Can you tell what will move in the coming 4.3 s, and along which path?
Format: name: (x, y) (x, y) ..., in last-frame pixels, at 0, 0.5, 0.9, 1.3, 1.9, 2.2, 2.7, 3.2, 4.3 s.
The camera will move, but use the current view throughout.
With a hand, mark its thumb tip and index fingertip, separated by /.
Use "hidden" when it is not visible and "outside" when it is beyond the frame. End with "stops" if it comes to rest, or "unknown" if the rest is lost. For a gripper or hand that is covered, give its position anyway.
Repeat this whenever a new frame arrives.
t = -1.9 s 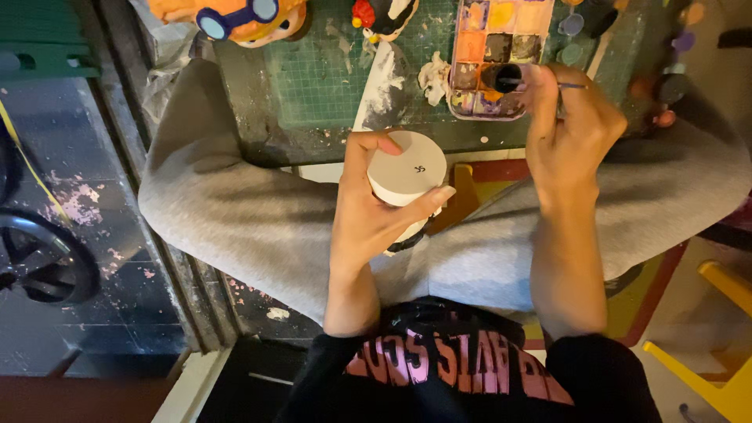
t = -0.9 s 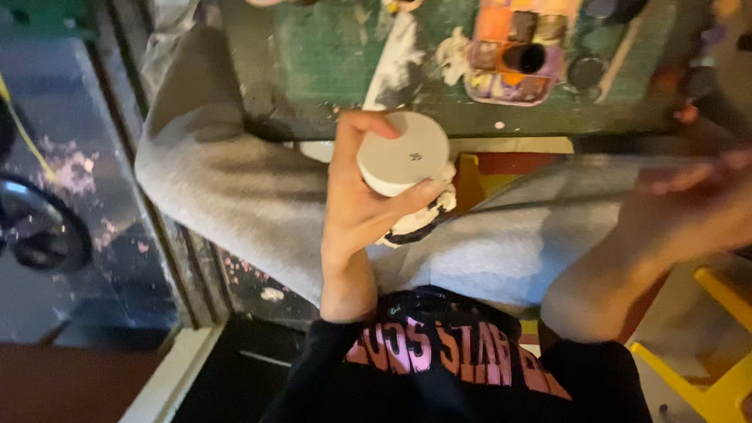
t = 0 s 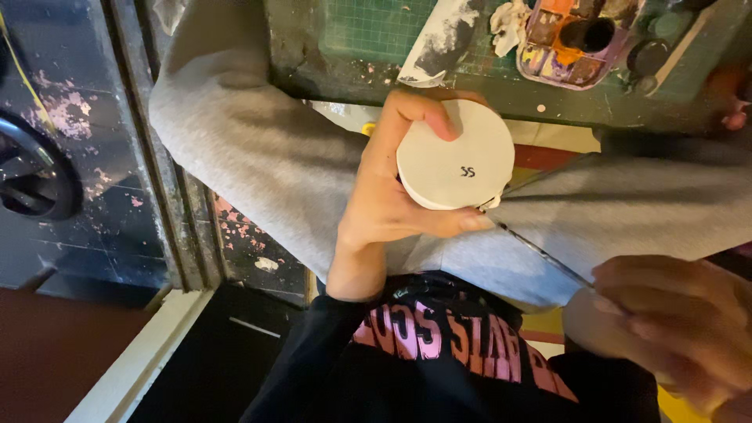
thin blue-handled paintbrush: (593, 288) (697, 94) (699, 93) (705, 92) (697, 153) (675, 226) (557, 293) (557, 297) (567, 297)
left hand: (482, 224)/(439, 138) (483, 202)/(440, 126) (487, 197)/(443, 127) (483, 193)/(439, 123) (480, 196)/(435, 124) (488, 203)/(442, 128) (491, 218)/(447, 138) (491, 224)/(449, 141) (493, 227)/(451, 144)
right hand: (627, 347)/(628, 299) (745, 121)/(712, 109) (732, 98)/(697, 98) (743, 111)/(712, 103) outside/(738, 175) outside/(726, 216) (542, 339)/(558, 280) (543, 330)/(560, 284) (547, 316)/(566, 276)

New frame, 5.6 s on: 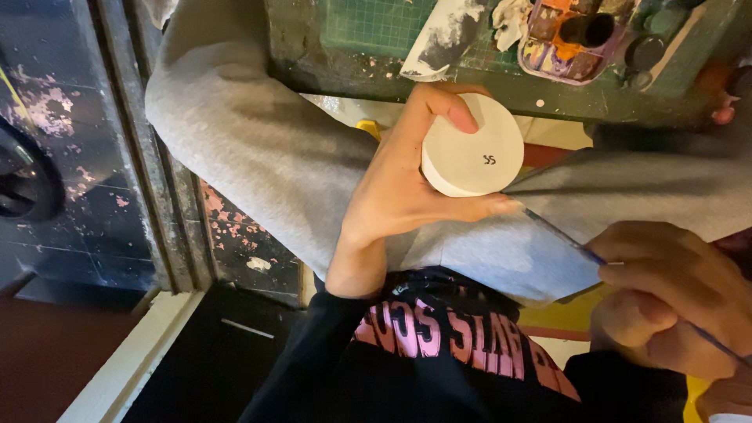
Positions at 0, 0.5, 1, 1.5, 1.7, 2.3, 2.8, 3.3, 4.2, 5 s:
white plaster figurine with round base: (472, 146) (474, 151) (472, 150) (471, 151) (471, 151) (471, 151) (470, 150) (469, 150) (470, 152) (468, 170)
thin blue-handled paintbrush: (611, 268) (609, 267) (601, 262) (594, 273) (595, 269) (589, 277) (575, 283) (573, 283) (553, 289) (579, 292)
left hand: (504, 211)/(461, 131) (505, 216)/(463, 135) (503, 217)/(460, 135) (503, 218)/(459, 135) (502, 218)/(458, 137) (502, 216)/(460, 135) (501, 215)/(458, 136) (500, 217)/(457, 134) (498, 219)/(458, 137) (486, 248)/(458, 156)
right hand: (614, 267)/(611, 260) (618, 262)/(603, 247) (591, 253)/(584, 239) (593, 263)/(585, 254) (588, 264)/(583, 250) (579, 270)/(574, 251) (566, 275)/(570, 256) (553, 282)/(558, 253) (533, 296)/(550, 263) (570, 314)/(578, 274)

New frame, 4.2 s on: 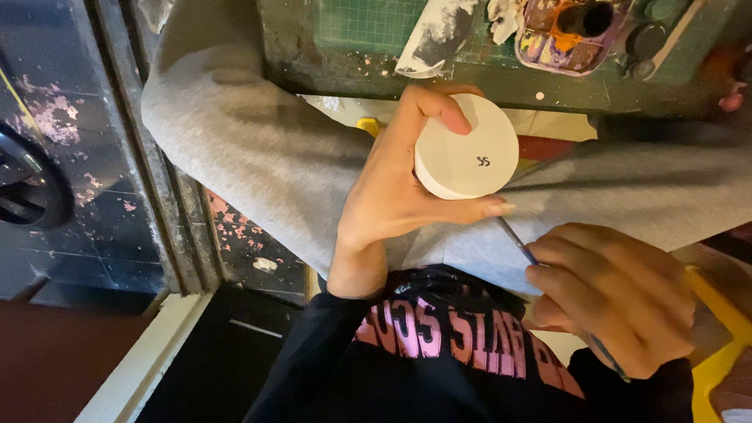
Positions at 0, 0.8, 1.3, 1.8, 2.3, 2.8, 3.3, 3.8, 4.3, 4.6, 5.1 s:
white plaster figurine with round base: (466, 148) (464, 166) (464, 169) (462, 174) (463, 180) (464, 160) stops
thin blue-handled paintbrush: (555, 286) (582, 288) (569, 289) (581, 286) (592, 289) (548, 300) (551, 298) (540, 301) (554, 298) (555, 298) (550, 302)
left hand: (497, 215)/(454, 133) (486, 245)/(454, 152) (487, 245)/(455, 151) (482, 254)/(452, 159) (482, 258)/(455, 165) (493, 232)/(453, 145) stops
right hand: (535, 293)/(551, 259) (573, 310)/(580, 269) (549, 305)/(573, 266) (562, 318)/(565, 264) (558, 305)/(570, 260) (526, 330)/(555, 283) (507, 325)/(544, 272) (502, 326)/(543, 271) (522, 307)/(550, 270) (539, 307)/(566, 275) (514, 325)/(547, 278)

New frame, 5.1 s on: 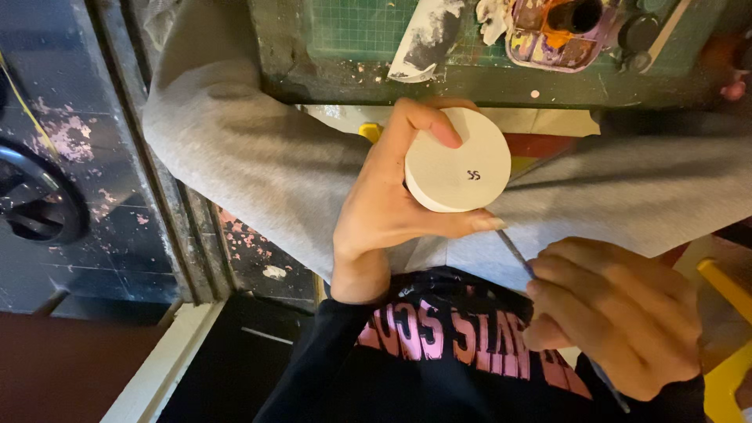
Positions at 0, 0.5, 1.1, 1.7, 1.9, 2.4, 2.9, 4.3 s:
white plaster figurine with round base: (458, 160) (449, 157) (439, 165) (446, 196) (448, 198) (452, 201) (453, 196) (447, 148)
thin blue-handled paintbrush: (548, 298) (624, 302) (596, 315) (575, 314) (578, 313) (599, 312) (595, 312) (557, 299)
left hand: (488, 231)/(447, 146) (459, 205)/(433, 131) (448, 244)/(430, 138) (456, 281)/(437, 181) (456, 281)/(439, 184) (460, 282)/(444, 188) (464, 274)/(445, 180) (474, 188)/(426, 128)
right hand: (512, 324)/(543, 274) (620, 344)/(631, 315) (601, 347)/(612, 330) (567, 344)/(581, 313) (553, 329)/(575, 294) (596, 338)/(593, 299) (587, 327)/(589, 293) (550, 352)/(567, 286)

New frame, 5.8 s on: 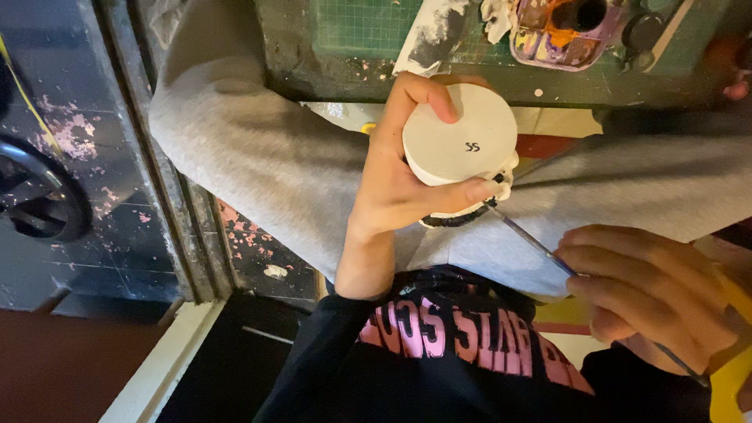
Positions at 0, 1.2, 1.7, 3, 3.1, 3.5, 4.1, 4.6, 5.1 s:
white plaster figurine with round base: (461, 146) (464, 142) (465, 145) (463, 138) (463, 138) (463, 139) (457, 136) (454, 127) (455, 126)
thin blue-handled paintbrush: (587, 287) (556, 288) (556, 291) (543, 288) (548, 283) (543, 285) (527, 278) (524, 271) (526, 265)
left hand: (494, 193)/(443, 127) (496, 200)/(451, 128) (498, 203)/(450, 130) (502, 195)/(448, 128) (502, 195)/(448, 128) (501, 196)/(447, 128) (504, 167)/(444, 115) (510, 158)/(435, 113) (511, 158)/(436, 113)
right hand: (582, 291)/(586, 273) (540, 316)/(562, 267) (534, 308)/(557, 267) (530, 304)/(554, 263) (529, 303)/(551, 260) (525, 303)/(547, 257) (507, 304)/(533, 260) (498, 291)/(529, 249) (503, 287)/(528, 243)

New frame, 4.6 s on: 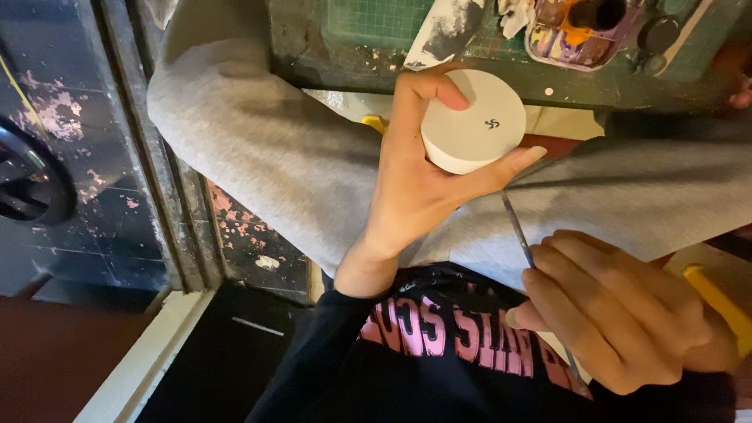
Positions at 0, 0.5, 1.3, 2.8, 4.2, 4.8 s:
white plaster figurine with round base: (472, 127) (473, 126) (474, 124) (474, 126) (472, 153) (473, 156)
thin blue-handled paintbrush: (537, 276) (538, 270) (533, 270) (543, 272) (605, 307) (597, 305)
left hand: (527, 161)/(455, 112) (529, 161)/(455, 111) (529, 159)/(456, 108) (528, 164)/(458, 111) (500, 229)/(453, 141) (504, 236)/(458, 142)
right hand: (509, 296)/(544, 254) (514, 291)/(542, 248) (508, 288)/(538, 250) (517, 285)/(548, 251) (604, 330)/(603, 291) (610, 346)/(599, 301)

